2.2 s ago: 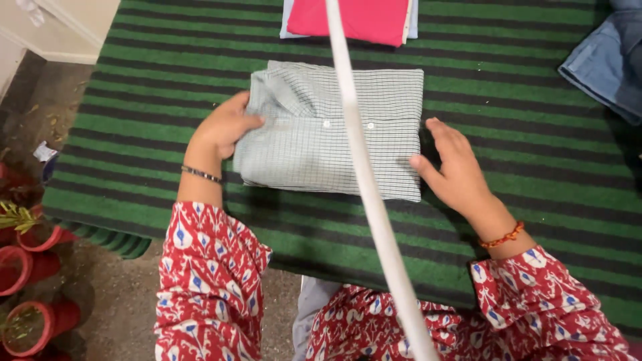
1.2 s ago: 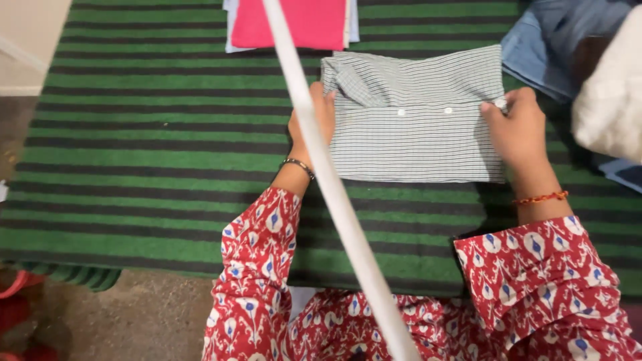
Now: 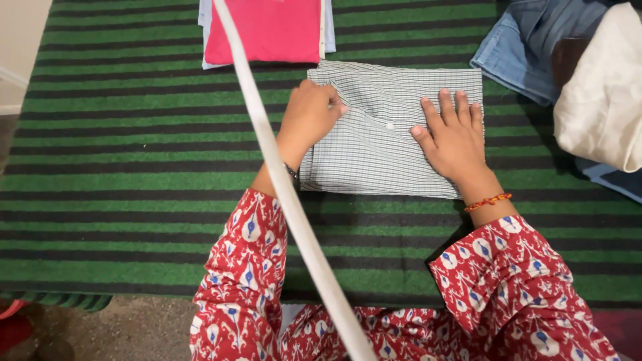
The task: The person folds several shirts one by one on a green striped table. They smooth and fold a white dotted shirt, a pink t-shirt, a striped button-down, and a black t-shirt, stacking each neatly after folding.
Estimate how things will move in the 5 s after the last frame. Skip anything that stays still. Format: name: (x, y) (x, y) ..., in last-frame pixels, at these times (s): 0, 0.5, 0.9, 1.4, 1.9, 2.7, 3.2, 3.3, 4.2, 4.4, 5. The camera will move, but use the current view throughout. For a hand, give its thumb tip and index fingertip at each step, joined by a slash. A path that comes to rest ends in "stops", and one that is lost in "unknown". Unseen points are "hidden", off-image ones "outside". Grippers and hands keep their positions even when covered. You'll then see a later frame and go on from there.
checked button-down shirt: (393, 130) (394, 128) (396, 128) (395, 127) (395, 128) (392, 130) (393, 130) (394, 131) (418, 92) (410, 74) (381, 124)
left hand: (347, 108)/(337, 104) (318, 105)/(315, 105) (347, 134)/(335, 125) (330, 103)/(318, 100) (330, 66)/(333, 59) (345, 108)/(339, 101) (326, 113)/(333, 102) (337, 127)/(340, 115) (363, 104)/(409, 136) (347, 82)/(407, 82) (269, 100)/(305, 97)
right hand: (415, 128)/(426, 100) (415, 127)/(426, 97) (416, 126)/(428, 97) (414, 127)/(427, 97) (448, 107)/(454, 84) (448, 115)/(455, 98) (435, 127)/(445, 107) (461, 112)/(470, 104) (473, 78)/(489, 82) (495, 92)/(491, 76) (489, 155)/(472, 150)

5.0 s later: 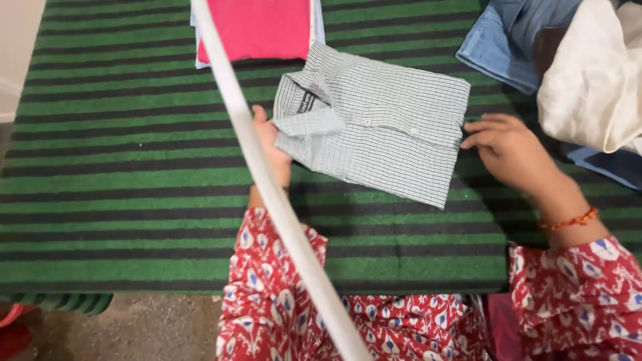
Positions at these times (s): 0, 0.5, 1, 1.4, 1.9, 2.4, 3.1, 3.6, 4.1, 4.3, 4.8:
checked button-down shirt: (373, 122) (378, 125) (387, 118) (390, 124) (386, 121) (384, 119) (379, 124) (366, 128) (366, 123) (371, 122) (375, 109)
left hand: (263, 104)/(297, 99) (290, 109)/(280, 97) (311, 101)/(315, 83) (308, 99)/(315, 85) (306, 93)/(304, 82) (339, 129)/(324, 121) (300, 124)/(278, 109) (293, 139)/(265, 140) (302, 144)/(286, 135) (302, 127)/(293, 115) (326, 43)/(315, 19)
right hand: (480, 146)/(463, 142) (436, 141)/(446, 127) (323, 106)/(345, 77) (350, 92)/(346, 87) (355, 97)/(351, 94) (354, 116)/(343, 96) (336, 137)/(340, 107) (407, 87)/(415, 71) (431, 92)/(444, 83) (446, 109)/(457, 101) (440, 171)/(446, 179)

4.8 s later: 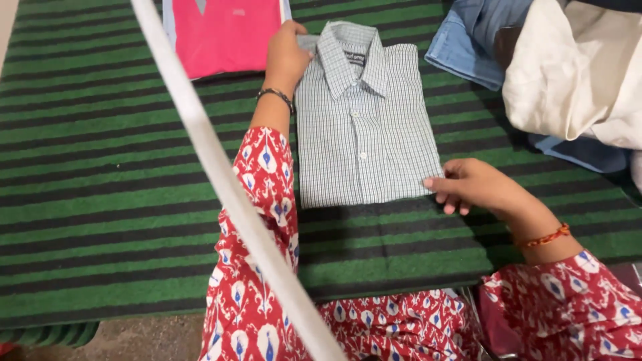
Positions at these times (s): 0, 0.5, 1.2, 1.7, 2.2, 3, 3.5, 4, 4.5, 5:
checked button-down shirt: (363, 120) (372, 127) (377, 129) (376, 132) (328, 84) (243, 31) (241, 15) outside stops
left hand: (311, 56)/(300, 33) (319, 129)/(294, 126) (335, 114)/(334, 125) (335, 130)/(334, 92) (272, 75)/(276, 32) (195, 44)/(188, 42) (199, 67)/(184, 40) (229, 78)/(175, 56) (343, 87)/(312, 48) (398, 119)/(391, 98)
right hand: (430, 180)/(436, 187) (426, 124)/(446, 115) (418, 123)/(435, 122) (422, 121)/(413, 105) (387, 61)/(370, 35) (282, 20)/(290, 5) (304, 58)/outside (309, 68)/(326, 20) (353, 103)/(363, 60) (513, 74)/(520, 57)

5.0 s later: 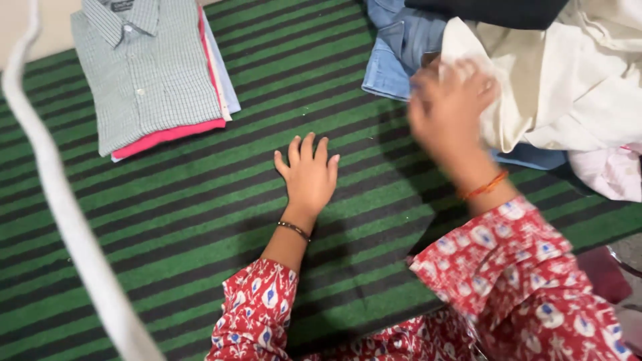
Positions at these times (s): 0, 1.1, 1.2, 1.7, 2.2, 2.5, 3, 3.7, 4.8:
black t-shirt with white lettering: (497, 10) (468, 46) (466, 49) (411, 64) (391, 84) (306, 124) (345, 120) (333, 125) (300, 149)
left hand: (335, 159)/(324, 140) (332, 158)/(321, 141) (330, 156)/(319, 139) (291, 146)/(280, 132) (226, 142)/(204, 123) (45, 101)/(16, 87) (297, 212)/(281, 201) (263, 202)/(258, 185) (239, 175)/(230, 166)

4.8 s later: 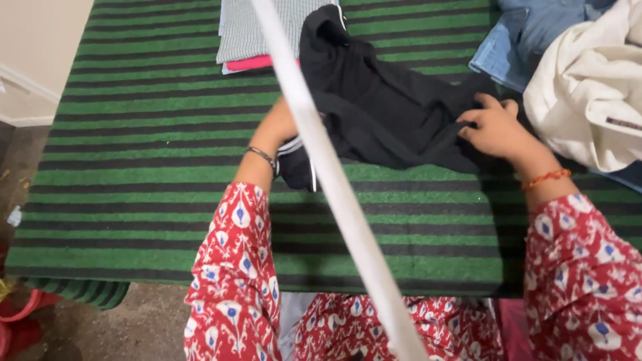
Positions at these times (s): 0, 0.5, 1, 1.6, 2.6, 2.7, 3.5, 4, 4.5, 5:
black t-shirt with white lettering: (386, 115) (370, 161) (366, 15) (393, 98) (376, 90) (374, 88) (374, 99) (382, 100) (390, 107) (375, 103)
left hand: (323, 120)/(317, 109) (269, 122)/(273, 103) (145, 10)/(157, 6) (255, 155)/(239, 164) (201, 137)/(192, 143) (206, 146)/(208, 162) (172, 160)/(177, 164) (217, 186)/(218, 170) (198, 232)/(179, 187) (166, 150)/(175, 140)
right hand: (462, 133)/(460, 123) (518, 134)/(513, 133) (561, 76)/(545, 67) (517, 170)/(515, 162) (538, 137)/(568, 129) (539, 138)/(572, 143) (565, 172)/(567, 181) (557, 182)/(562, 165) (586, 206)/(598, 183) (578, 149)/(594, 128)

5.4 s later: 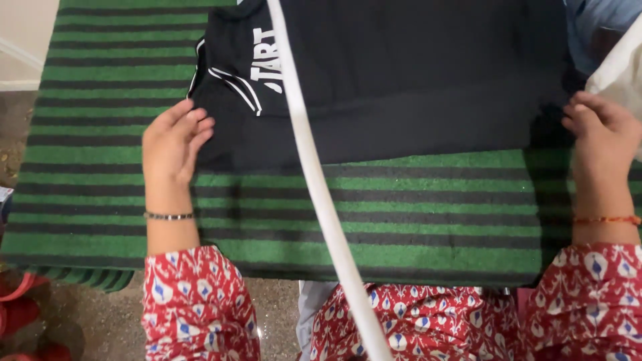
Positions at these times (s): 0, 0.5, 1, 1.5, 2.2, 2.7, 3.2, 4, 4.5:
black t-shirt with white lettering: (386, 70) (384, 69) (378, 73) (372, 116) (378, 118) (375, 120) (381, 135) (367, 139) (364, 135)
left hand: (189, 115)/(187, 102) (196, 132)/(191, 132) (172, 132)/(169, 127) (195, 170)/(181, 153) (267, 132)/(255, 118) (288, 121)/(277, 119) (231, 43)/(205, 35) (192, 46)/(183, 45) (172, 79)/(166, 68)
right hand: (581, 110)/(580, 96) (576, 120)/(583, 119) (588, 128)/(603, 128) (568, 156)/(588, 147) (539, 154)/(544, 147) (470, 141)/(489, 134) (521, 46)/(530, 31) (534, 41)/(543, 33) (557, 74)/(560, 66)

